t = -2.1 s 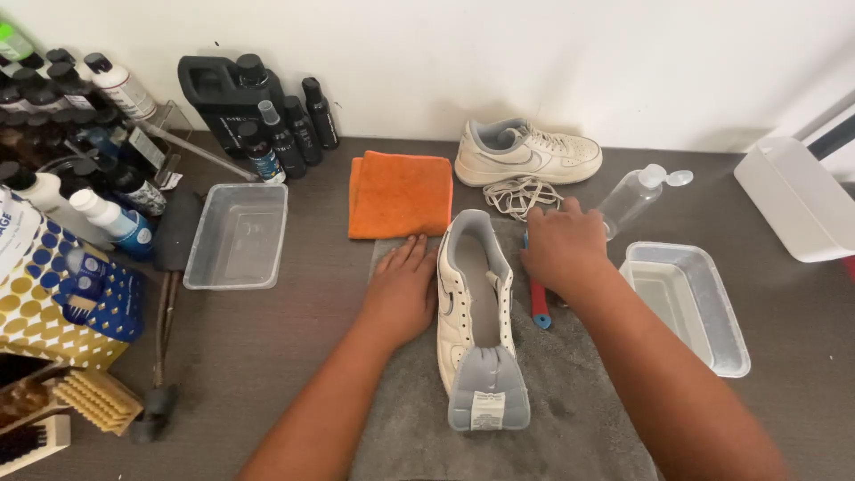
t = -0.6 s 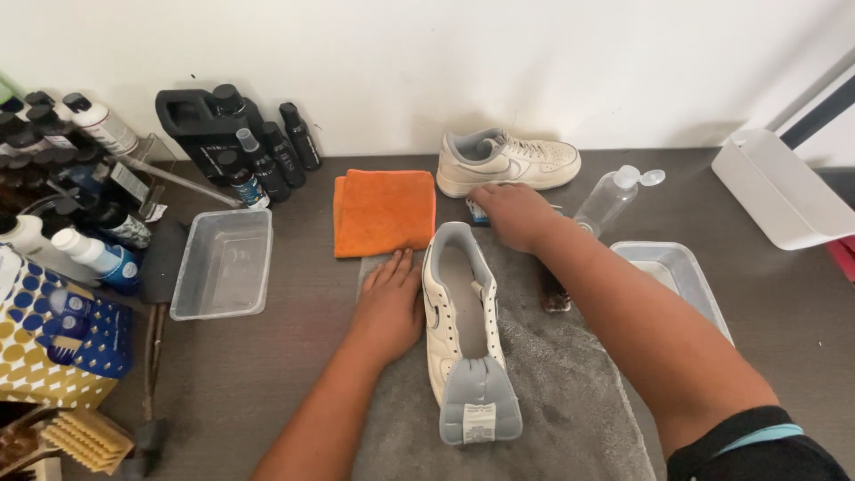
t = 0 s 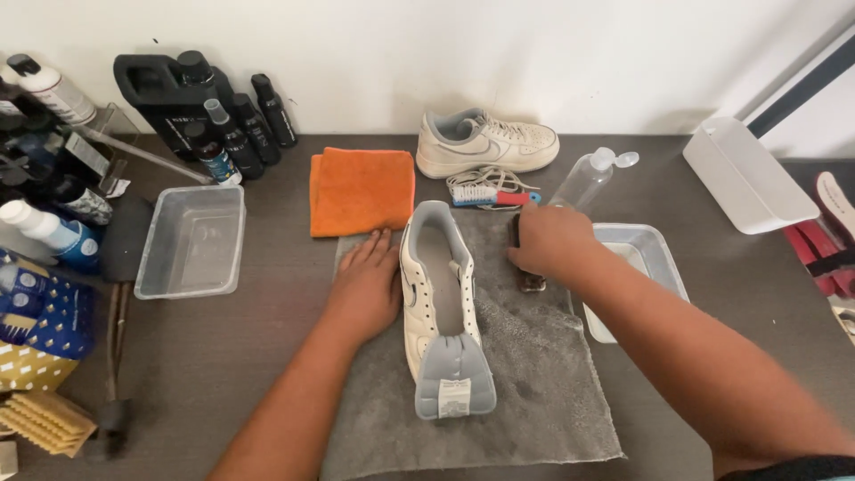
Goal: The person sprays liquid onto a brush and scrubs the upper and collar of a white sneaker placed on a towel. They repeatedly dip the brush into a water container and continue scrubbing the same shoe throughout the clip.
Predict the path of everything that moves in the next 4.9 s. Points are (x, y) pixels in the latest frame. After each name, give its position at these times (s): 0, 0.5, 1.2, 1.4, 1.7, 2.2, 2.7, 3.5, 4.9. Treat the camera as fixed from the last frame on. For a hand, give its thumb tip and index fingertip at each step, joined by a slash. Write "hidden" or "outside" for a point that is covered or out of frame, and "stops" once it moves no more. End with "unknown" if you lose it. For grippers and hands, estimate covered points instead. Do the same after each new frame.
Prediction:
wooden brush with dark bristles: (525, 253) (506, 266) stops
clear flip-cap bottle: (581, 184) (581, 184) (582, 184) (582, 186) (580, 180) (543, 201) (534, 203) (533, 202) (550, 194)
right hand: (513, 251)/(537, 225) (511, 275)/(509, 251) (576, 197)/(619, 173) (565, 199)/(604, 180) (562, 189)/(588, 156) (549, 222)/(523, 189) (538, 225)/(511, 200) (535, 219)/(504, 201) (552, 211)/(518, 194)

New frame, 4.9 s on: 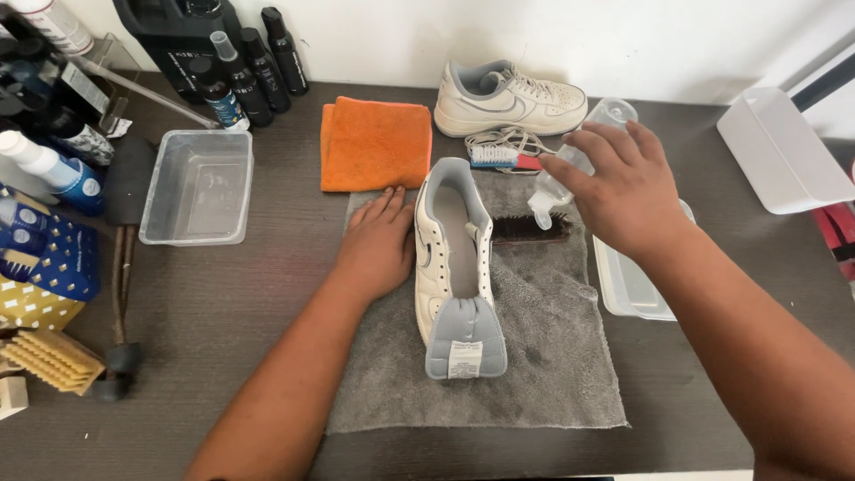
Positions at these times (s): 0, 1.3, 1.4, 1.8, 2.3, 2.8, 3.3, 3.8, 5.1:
wooden brush with dark bristles: (530, 230) (530, 230) (530, 230) (530, 230) (530, 230) (530, 230) (527, 229) (637, 191) (652, 254)
clear flip-cap bottle: (581, 158) (609, 157) (614, 158) (625, 140) (608, 143) stops
right hand: (579, 178)/(546, 156) (608, 182)/(579, 156) (616, 186)/(589, 149) (612, 162)/(629, 112) (600, 152)/(637, 127) (594, 194)/(620, 168) (554, 245)/(555, 221) (655, 211)/(675, 180) (644, 257)/(657, 238)

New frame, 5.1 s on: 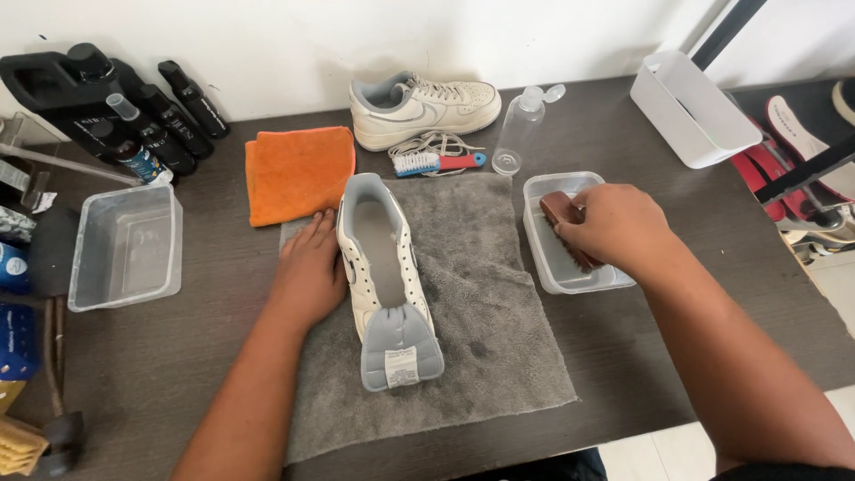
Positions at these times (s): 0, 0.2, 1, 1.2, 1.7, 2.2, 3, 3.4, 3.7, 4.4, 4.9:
wooden brush with dark bristles: (570, 230) (569, 230) (589, 209) (601, 203) (587, 215) (594, 210) (595, 210) stops
right hand: (562, 233)/(576, 213) (563, 232)/(577, 212) (595, 216)/(607, 180) (608, 221)/(633, 182) (594, 237)/(620, 200) (604, 230)/(621, 205) (600, 231)/(621, 197) (609, 230)/(633, 197) stops

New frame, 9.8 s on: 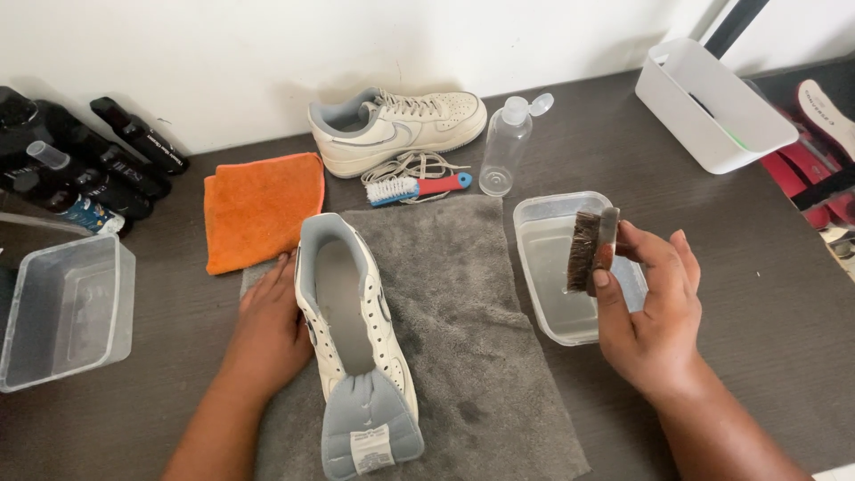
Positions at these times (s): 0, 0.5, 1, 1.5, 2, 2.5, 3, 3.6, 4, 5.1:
white sneaker without laces: (354, 338) (354, 338) (354, 338) (354, 338) (354, 338) (354, 338) (354, 338) (354, 338) (354, 338) (333, 317)
left hand: (304, 314)/(310, 261) (305, 314)/(312, 261) (304, 314)/(310, 260) (304, 312)/(311, 259) (304, 313)/(311, 261) (304, 311)/(311, 260) (305, 312)/(312, 260) (304, 312)/(310, 259) (280, 293)/(294, 273) (303, 325)/(276, 261)

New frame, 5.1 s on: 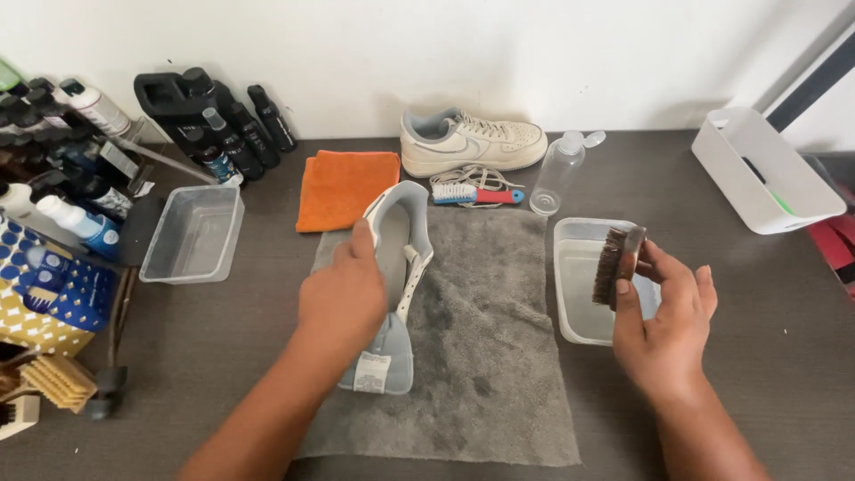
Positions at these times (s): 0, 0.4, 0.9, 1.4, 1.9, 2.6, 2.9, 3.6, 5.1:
wooden brush with dark bristles: (619, 266) (618, 265) (621, 265) (621, 264) (668, 254) (633, 267) (492, 301) (453, 300) (461, 306)
white sneaker without laces: (386, 283) (402, 288) (404, 265) (406, 290) (412, 290) (409, 290) (407, 285) (412, 284) (417, 289)
left hand: (364, 280)/(355, 226) (418, 281)/(383, 230) (411, 275)/(396, 202) (417, 307)/(425, 237) (428, 302)/(424, 234) (423, 291)/(416, 228) (414, 286)/(411, 225) (425, 296)/(417, 231) (425, 309)/(421, 238)
right hand: (626, 287)/(648, 248) (626, 286)/(651, 248) (629, 286)/(656, 247) (629, 286)/(654, 246) (672, 276)/(731, 241) (631, 290)/(687, 260) (507, 326)/(512, 295) (433, 314)/(450, 285) (457, 316)/(466, 299)

